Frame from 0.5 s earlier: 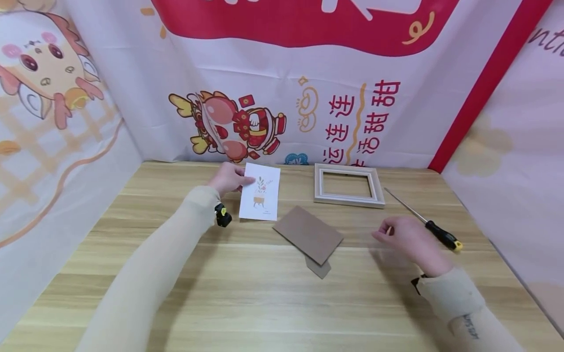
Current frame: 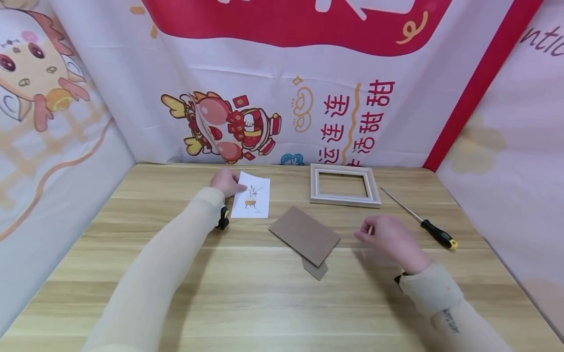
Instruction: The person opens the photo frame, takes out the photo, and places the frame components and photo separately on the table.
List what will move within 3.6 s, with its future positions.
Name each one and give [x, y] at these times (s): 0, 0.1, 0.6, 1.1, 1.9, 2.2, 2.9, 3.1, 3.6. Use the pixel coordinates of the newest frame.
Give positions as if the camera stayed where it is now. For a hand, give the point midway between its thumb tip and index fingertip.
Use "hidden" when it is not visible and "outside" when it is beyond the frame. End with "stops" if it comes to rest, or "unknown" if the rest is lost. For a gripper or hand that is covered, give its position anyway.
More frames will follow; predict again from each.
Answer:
brown frame backing board with stand: [305, 236] [305, 236] [305, 236] [303, 235] [299, 232] [300, 231] [309, 225] [315, 212] [315, 210]
left hand: [241, 186] [241, 185] [243, 183] [244, 176] [241, 207] [247, 231] [248, 246] [246, 244] [244, 237]
right hand: [354, 236] [351, 236] [332, 236] [314, 236] [296, 248] [299, 247] [318, 237] [324, 222] [328, 211]

